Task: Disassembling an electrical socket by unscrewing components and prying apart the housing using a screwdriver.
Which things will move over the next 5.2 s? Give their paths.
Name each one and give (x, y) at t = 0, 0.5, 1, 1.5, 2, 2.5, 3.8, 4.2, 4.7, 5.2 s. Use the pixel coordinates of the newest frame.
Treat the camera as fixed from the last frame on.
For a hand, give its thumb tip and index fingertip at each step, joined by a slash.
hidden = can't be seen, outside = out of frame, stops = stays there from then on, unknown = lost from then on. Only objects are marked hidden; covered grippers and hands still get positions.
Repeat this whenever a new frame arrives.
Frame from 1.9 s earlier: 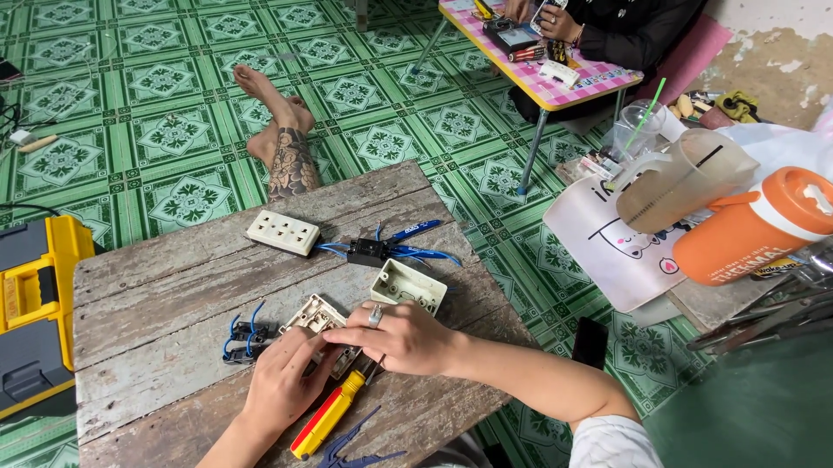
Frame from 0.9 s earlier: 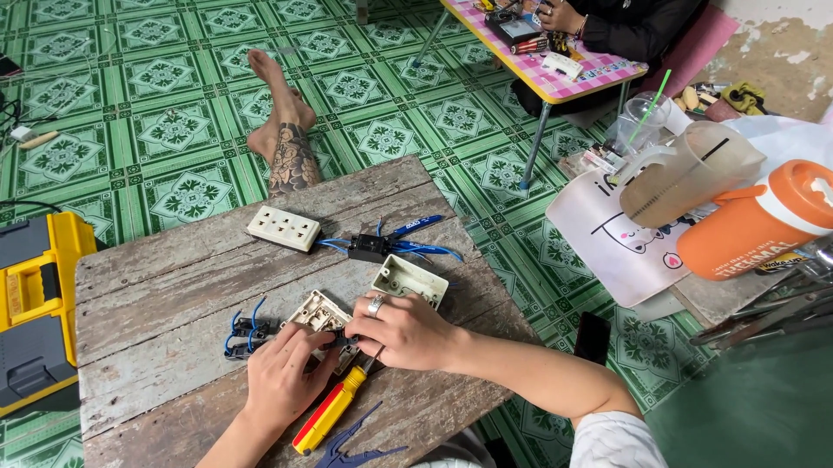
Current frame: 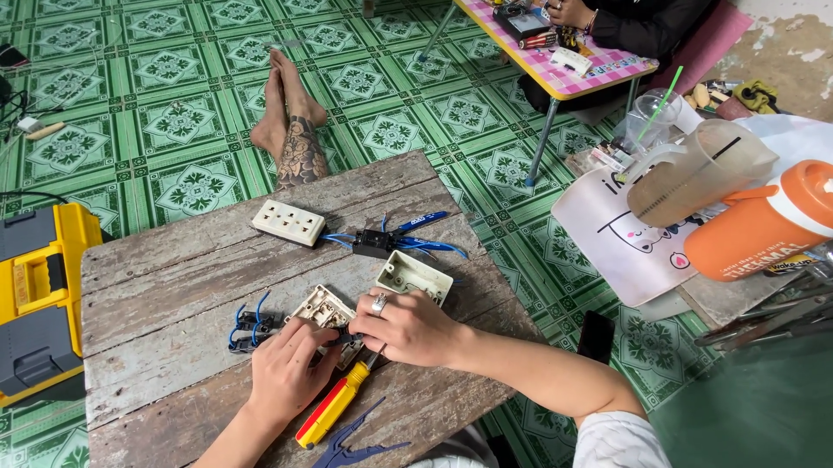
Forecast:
cream socket faceplate with exposed back: (325, 317) (324, 317) (326, 313) (330, 313) (333, 316) (328, 306) (321, 299) (321, 300) (310, 287) (311, 288)
small black socket module: (348, 335) (347, 337) (347, 333) (345, 323) (347, 327) (348, 323) (362, 294) (364, 300) (355, 308) (349, 320)
left hand: (334, 344)/(332, 335) (337, 345)/(334, 336) (338, 341)/(335, 332) (349, 333)/(332, 305) (343, 337)/(323, 289) (342, 331)/(315, 288) (328, 311)/(327, 310) (328, 317)/(325, 306) (308, 314)/(319, 287) (317, 315)/(308, 303)
right hand: (361, 324)/(357, 327) (362, 323)/(357, 327) (362, 320)/(356, 325) (361, 310)/(356, 311) (362, 314)/(355, 313) (365, 310)/(359, 314) (379, 291)/(377, 289) (378, 294)/(378, 291) (371, 297)/(368, 298) (370, 311)/(364, 306)

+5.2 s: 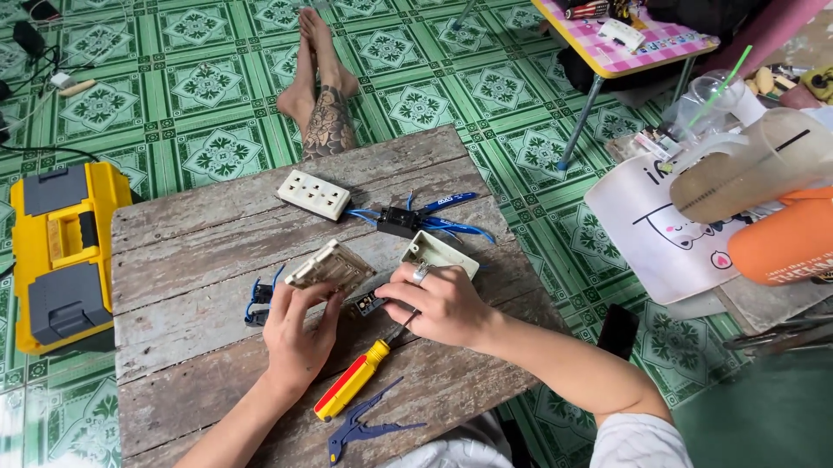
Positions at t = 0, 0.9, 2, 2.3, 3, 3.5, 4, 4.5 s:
cream socket faceplate with exposed back: (331, 269) (339, 262) (321, 256) (345, 265) (361, 272) (357, 290) stops
small black socket module: (368, 304) (368, 301) (367, 302) (364, 303) (365, 300) (360, 331) (366, 336) (366, 291)
left hand: (336, 297)/(327, 284) (355, 299)/(325, 260) (322, 284)/(313, 256) (354, 308)/(333, 259) (334, 290)/(323, 252) (325, 277)/(333, 249) (332, 285)/(335, 245) (338, 295)/(334, 256)
right hand: (390, 297)/(384, 291) (387, 295)/(383, 294) (386, 298)/(382, 296) (380, 302)/(376, 297) (379, 298)/(369, 290) (375, 298)/(374, 301) (385, 316)/(370, 321) (388, 294)/(382, 293)

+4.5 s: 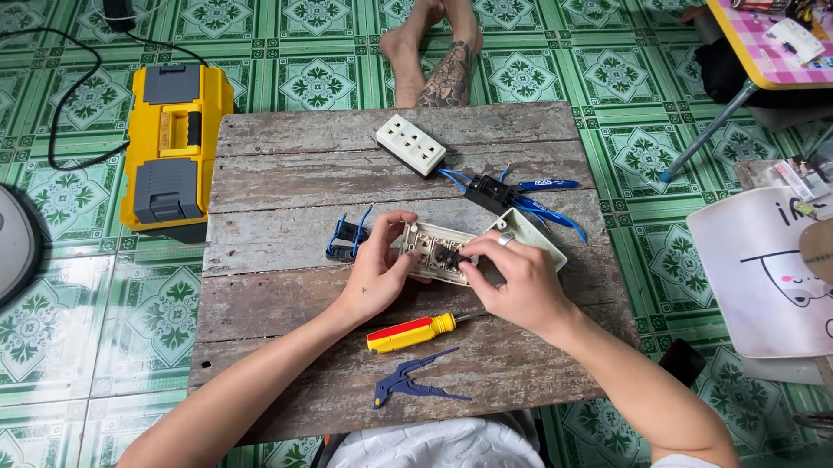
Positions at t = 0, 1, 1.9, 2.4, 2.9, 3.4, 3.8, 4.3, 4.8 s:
cream socket faceplate with exposed back: (439, 252) (448, 250) (457, 254) (414, 215) (425, 229) (435, 231) (418, 235) (416, 243) (421, 254)
small black socket module: (448, 256) (446, 253) (434, 264) (398, 233) (410, 244) (419, 249) (416, 256) (410, 262) (416, 270)
yellow and red screwdriver: (423, 329) (423, 329) (423, 329) (423, 329) (423, 329) (423, 329) (422, 332) (448, 324) (584, 195)
left hand: (415, 253)/(421, 214) (458, 299)/(423, 246) (450, 283)/(446, 245) (411, 239)/(397, 210) (427, 259)/(406, 227) (413, 261)/(434, 224) (417, 264)/(427, 244) (416, 267)/(424, 250) (420, 274)/(426, 255)
right hand: (468, 266)/(462, 263) (450, 275)/(454, 269) (443, 296)/(433, 272) (523, 298)/(501, 234) (515, 269)/(508, 250) (460, 266)/(437, 258) (419, 337)/(417, 310) (454, 323)/(444, 302) (572, 199)/(579, 177)

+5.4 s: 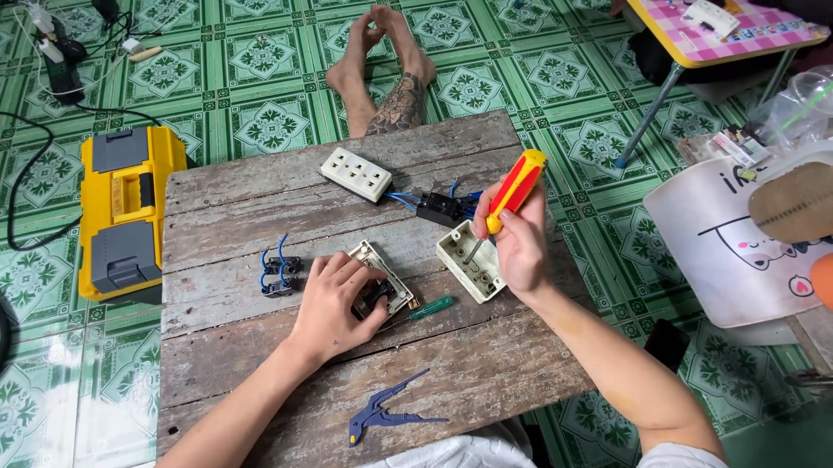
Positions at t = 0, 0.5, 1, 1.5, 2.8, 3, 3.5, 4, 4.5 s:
cream socket faceplate with exposed back: (379, 279) (372, 279) (356, 268) (358, 269) (371, 275) (372, 276) (373, 274) (374, 287) (374, 290)
yellow and red screwdriver: (509, 202) (535, 207) (490, 231) (489, 240) (488, 227) (484, 228) (477, 235) stops
left hand: (385, 297)/(384, 278) (391, 293)/(388, 277) (398, 294)/(395, 280) (399, 296)/(394, 286) (386, 294)/(380, 267) (385, 305)/(389, 271) (374, 304)/(388, 271) (377, 296)/(386, 289) (377, 308)/(382, 296)
right hand: (500, 211)/(503, 180) (529, 222)/(531, 186) (492, 242)/(491, 208) (484, 250)/(485, 216) (457, 241)/(473, 210) (450, 244)/(464, 214) (445, 256)/(458, 223) stops

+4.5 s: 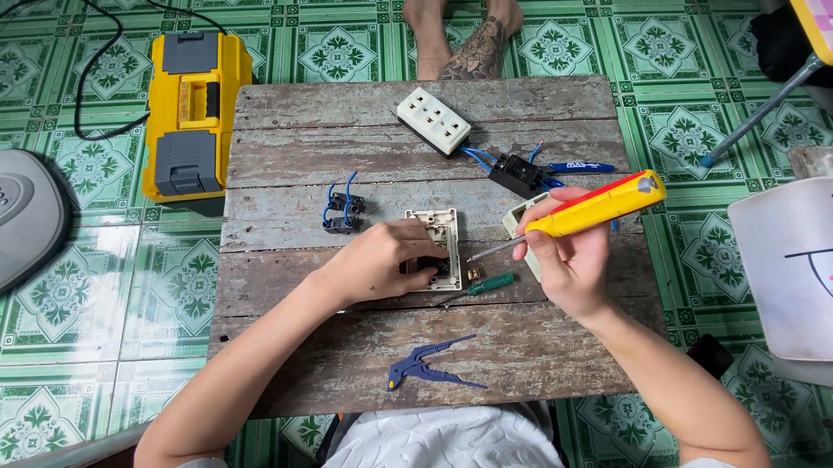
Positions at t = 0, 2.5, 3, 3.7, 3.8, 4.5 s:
cream socket faceplate with exposed back: (433, 250) (457, 267) (459, 266) (475, 260) (477, 261) (470, 261)
small black socket module: (429, 264) (421, 252) (429, 253) (449, 260) stops
yellow and red screwdriver: (573, 214) (573, 218) (572, 219) (538, 230) (536, 232) (521, 240)
left hand: (434, 269)/(441, 257) (436, 251)/(443, 240) (445, 262)/(449, 247) (453, 279)/(463, 247) stops
right hand: (528, 230)/(550, 194) (525, 235)/(548, 198) (523, 235)/(547, 199) (493, 253)/(512, 205) (492, 255)/(511, 206) (478, 266)/(496, 206)

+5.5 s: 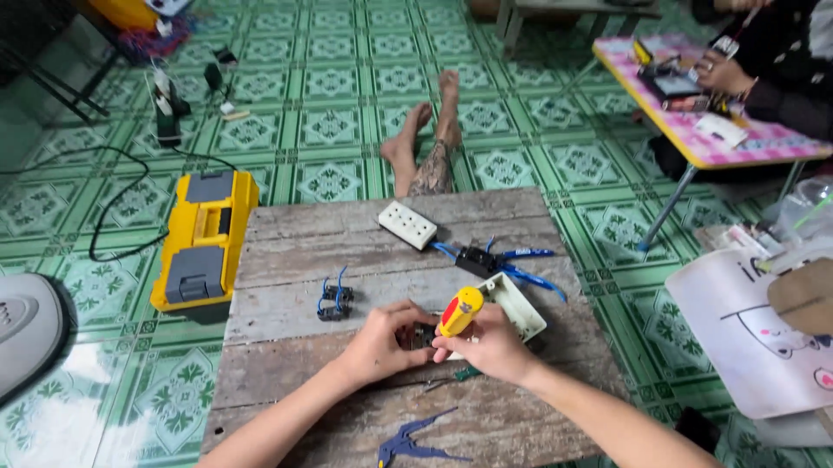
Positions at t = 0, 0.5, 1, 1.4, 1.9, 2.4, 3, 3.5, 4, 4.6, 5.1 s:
yellow and red screwdriver: (457, 316) (447, 318) (458, 319) (442, 326) (448, 316) (439, 325) (450, 331) (442, 320) (449, 325) (454, 317) (461, 324)
right hand: (439, 344)/(437, 337) (437, 348)/(432, 346) (442, 348)/(443, 346) (439, 351)/(449, 350) (439, 352)/(446, 345) (439, 357)/(436, 350) stops

